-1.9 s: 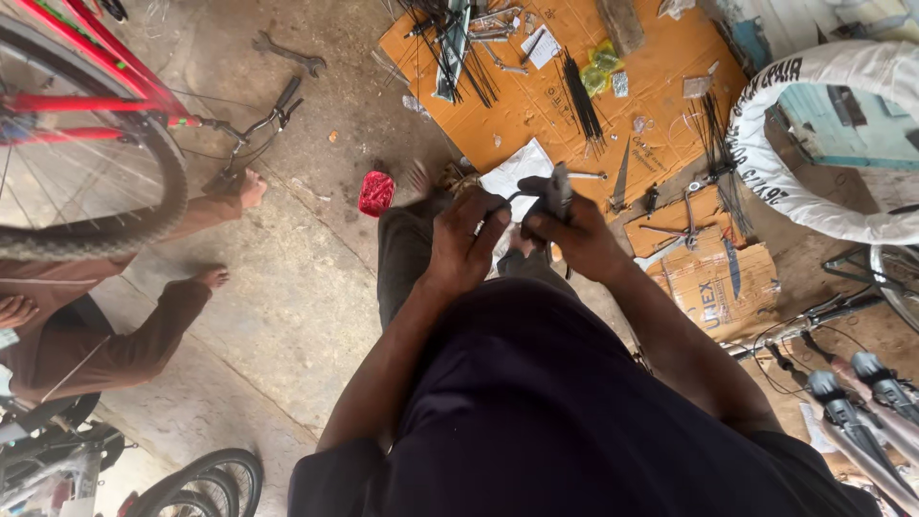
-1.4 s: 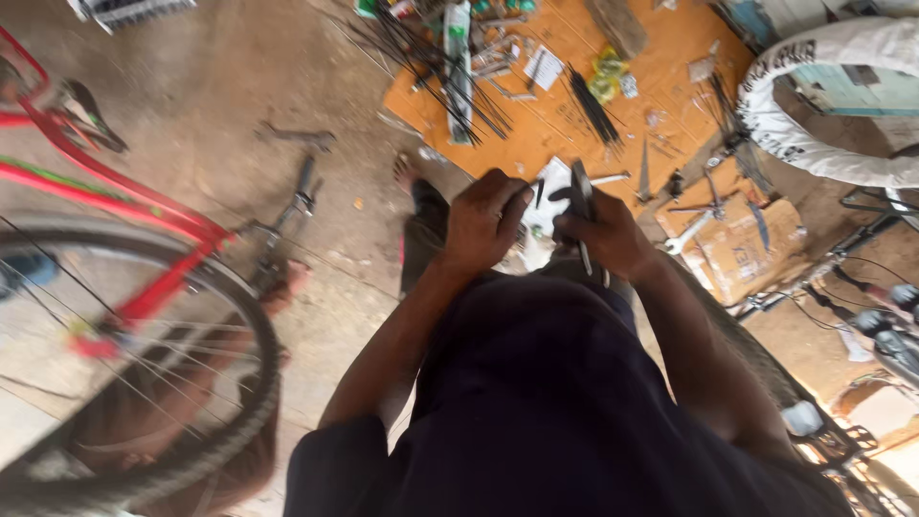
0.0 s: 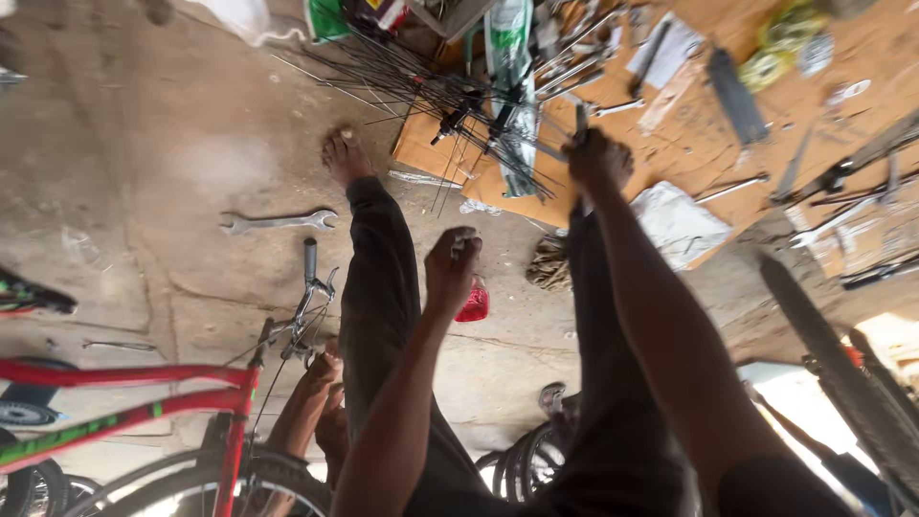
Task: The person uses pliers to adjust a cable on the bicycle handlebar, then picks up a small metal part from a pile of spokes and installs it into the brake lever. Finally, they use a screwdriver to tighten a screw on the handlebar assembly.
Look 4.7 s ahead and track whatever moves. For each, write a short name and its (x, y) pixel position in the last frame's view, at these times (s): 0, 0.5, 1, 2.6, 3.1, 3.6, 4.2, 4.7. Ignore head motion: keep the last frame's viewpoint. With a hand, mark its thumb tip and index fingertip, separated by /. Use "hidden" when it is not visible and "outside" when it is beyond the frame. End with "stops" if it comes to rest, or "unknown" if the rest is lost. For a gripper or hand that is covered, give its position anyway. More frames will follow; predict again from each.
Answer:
metal pliers: (579, 129) (532, 60) stops
small metal brake part with bolt: (461, 244) (475, 215) (463, 203) (465, 202) (467, 203) (467, 204) (462, 202) (437, 193)
left hand: (481, 241)/(478, 232) (491, 208)/(487, 204) (478, 195)/(479, 192) (482, 197)/(482, 193) (485, 196)/(484, 192) (486, 196)/(485, 191) (479, 195)/(479, 190) (456, 182)/(449, 171)

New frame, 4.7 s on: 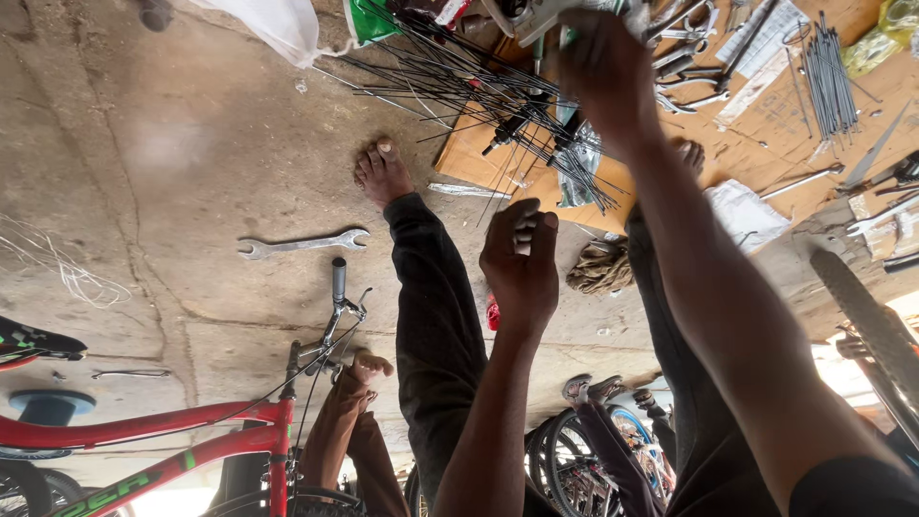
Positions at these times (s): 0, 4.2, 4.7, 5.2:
small metal brake part with bolt: (526, 231) (518, 224) (535, 205) (521, 189)
left hand: (550, 218)/(538, 203) (531, 213)/(533, 199) (533, 203)/(535, 186) (515, 184)/(518, 166)

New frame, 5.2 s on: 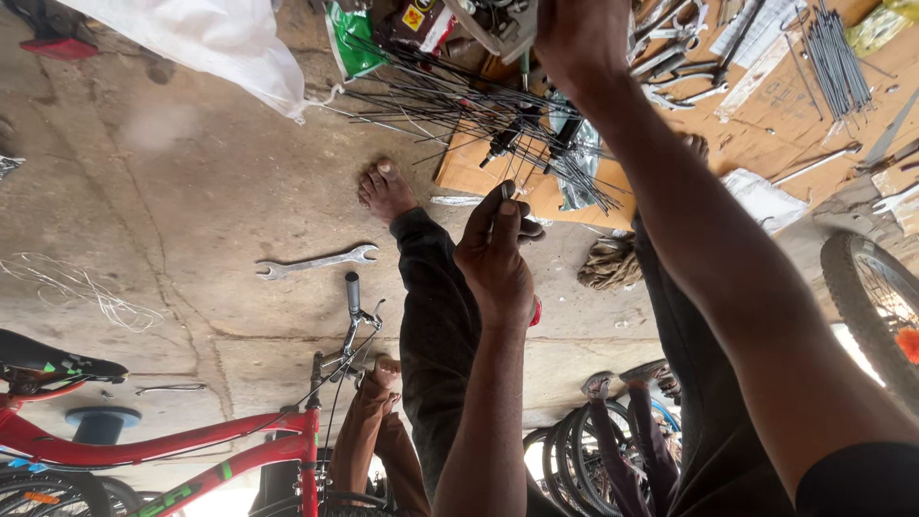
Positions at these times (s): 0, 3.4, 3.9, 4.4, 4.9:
small metal brake part with bolt: (514, 208) (510, 206) (509, 209) (521, 214) (552, 220)
left hand: (507, 205)/(510, 186) (510, 202)/(518, 203) (506, 204)/(517, 202) (512, 205)/(535, 210) (539, 210)/(555, 228)

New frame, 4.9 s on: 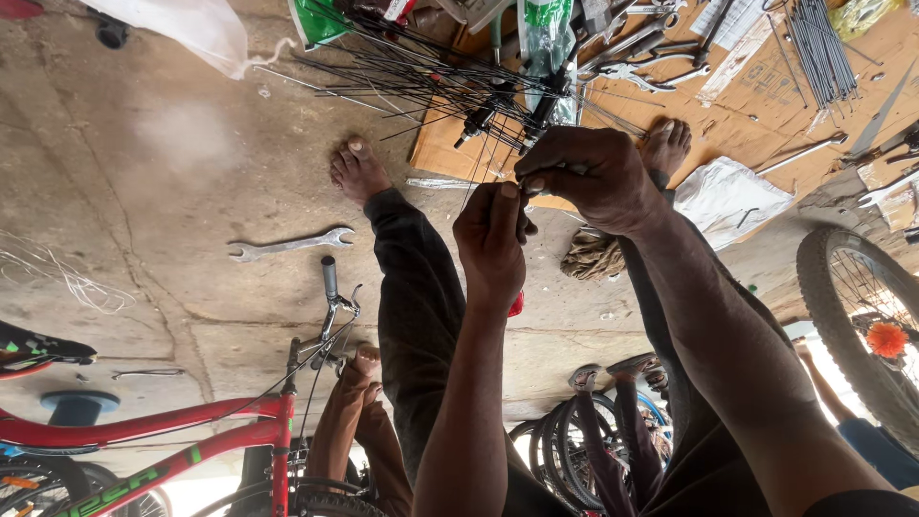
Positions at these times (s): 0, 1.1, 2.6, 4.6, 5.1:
small metal brake part with bolt: (520, 198) (516, 203) (507, 209) (480, 202) (483, 201)
small metal nut: (524, 182) (516, 187) (503, 187) (486, 182) (488, 182)
left hand: (506, 187)/(524, 207) (508, 194)/(521, 214) (495, 198)/(513, 211) (470, 193)/(492, 211) (471, 194)/(492, 210)
right hand: (532, 178)/(527, 170) (523, 184)/(526, 190) (504, 187)/(492, 165) unknown

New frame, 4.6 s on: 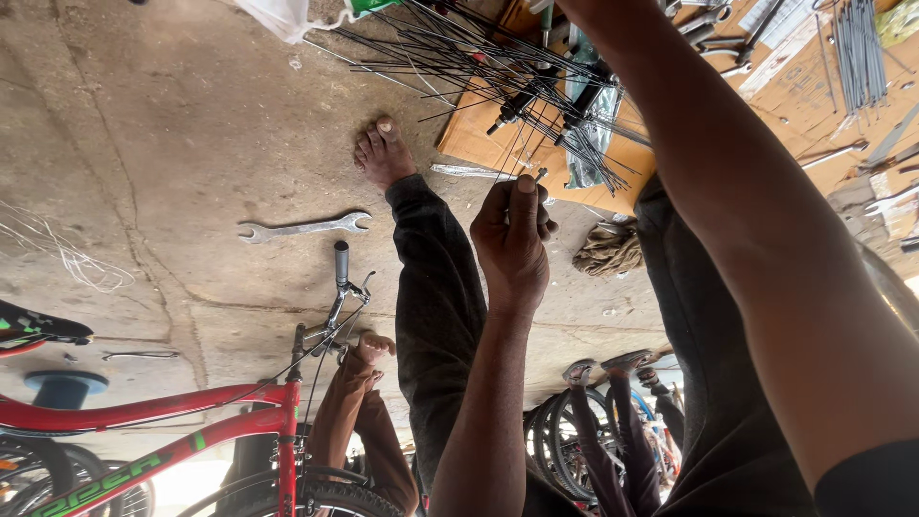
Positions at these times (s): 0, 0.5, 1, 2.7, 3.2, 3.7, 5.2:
small metal brake part with bolt: (534, 192) (537, 191) (541, 197) (547, 196) (547, 192) (547, 189) (558, 184)
small metal nut: (543, 171) (544, 171) (548, 181) (554, 177) (552, 172) (551, 170) (563, 167)
left hand: (526, 182)/(545, 202) (527, 183)/(545, 200) (531, 187)/(550, 210) (540, 189)/(555, 204) (551, 192)/(553, 198) (551, 190)/(554, 196) (563, 187)/(566, 194)

